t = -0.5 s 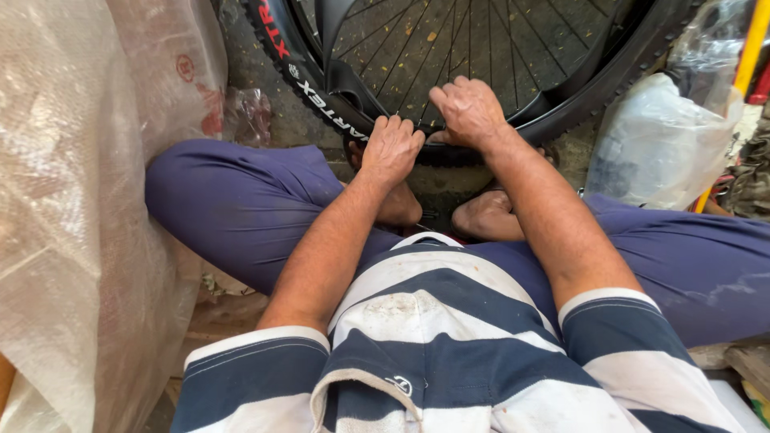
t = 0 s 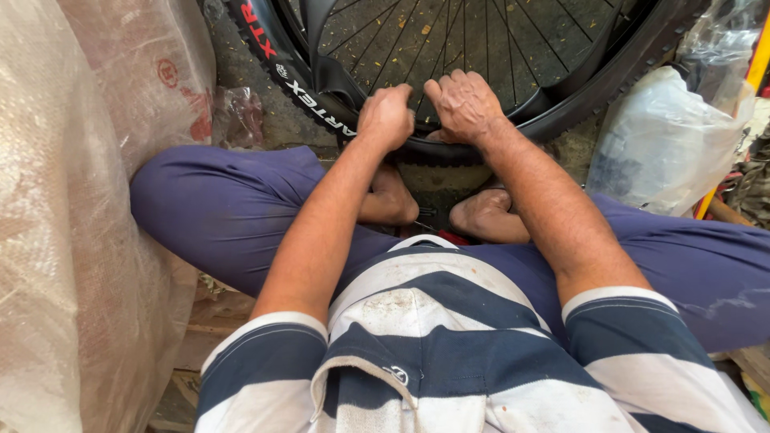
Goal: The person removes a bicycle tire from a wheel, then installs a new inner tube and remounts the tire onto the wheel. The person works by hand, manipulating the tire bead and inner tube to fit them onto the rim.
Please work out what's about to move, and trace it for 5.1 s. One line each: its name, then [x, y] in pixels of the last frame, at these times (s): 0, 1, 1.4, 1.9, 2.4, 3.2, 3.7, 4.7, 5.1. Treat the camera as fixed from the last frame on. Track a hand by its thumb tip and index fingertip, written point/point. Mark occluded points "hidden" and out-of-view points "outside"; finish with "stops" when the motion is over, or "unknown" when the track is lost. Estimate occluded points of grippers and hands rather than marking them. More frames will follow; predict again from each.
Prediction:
bicycle wheel with black Hartex tire: [463, 42] [456, 51] [456, 47] [454, 53] [454, 51] [435, 44] [408, 25] [408, 31] [411, 22]
black rubber inner tube: [334, 78] [332, 77] [330, 73] [330, 76] [331, 75] [315, 62] [488, 86] [531, 65] [538, 50]
left hand: [411, 108]/[412, 97] [420, 103]/[425, 88] [423, 114]/[425, 93] [428, 113]/[428, 88] [421, 105]/[423, 88] [408, 138]/[409, 136] [348, 105]/[342, 89] [402, 129]/[408, 128] [408, 143]/[415, 127]
right hand: [424, 140]/[428, 87] [423, 139]/[429, 85] [423, 138]/[429, 85] [423, 139]/[432, 88] [424, 139]/[432, 85] [578, 143]/[574, 133] [534, 90]/[541, 74] [461, 146]/[457, 115] [456, 149]/[459, 119]

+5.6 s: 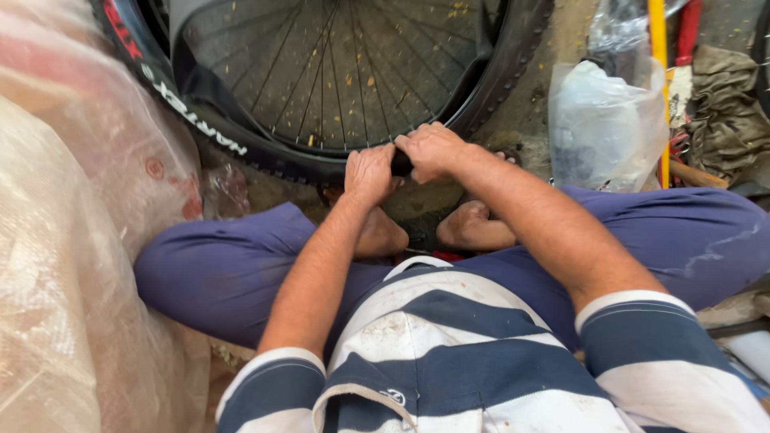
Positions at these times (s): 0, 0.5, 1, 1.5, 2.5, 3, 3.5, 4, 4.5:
bicycle wheel with black Hartex tire: [327, 48] [344, 4] [361, 101] [354, 123] [365, 102] [397, 113] [416, 125] [413, 148] [408, 150]
black rubber inner tube: [469, 78] [466, 94] outside [468, 45] outside [518, 72] [517, 68] [504, 91] [498, 92]
left hand: [399, 179]/[392, 157] [401, 184]/[392, 167] [336, 274]/[287, 234] [381, 293]/[364, 232] [372, 289]/[357, 231] [405, 284]/[396, 223] [428, 268]/[430, 215] [428, 260]/[428, 214] [425, 262]/[431, 216]
right hand: [411, 170]/[402, 144] [447, 91]/[495, 64] [438, 193]/[452, 173] [422, 221]/[401, 224] [438, 255]/[424, 225] [449, 275]/[464, 225] [638, 320]/[650, 314] [512, 393]/[548, 362] [492, 384]/[538, 358]

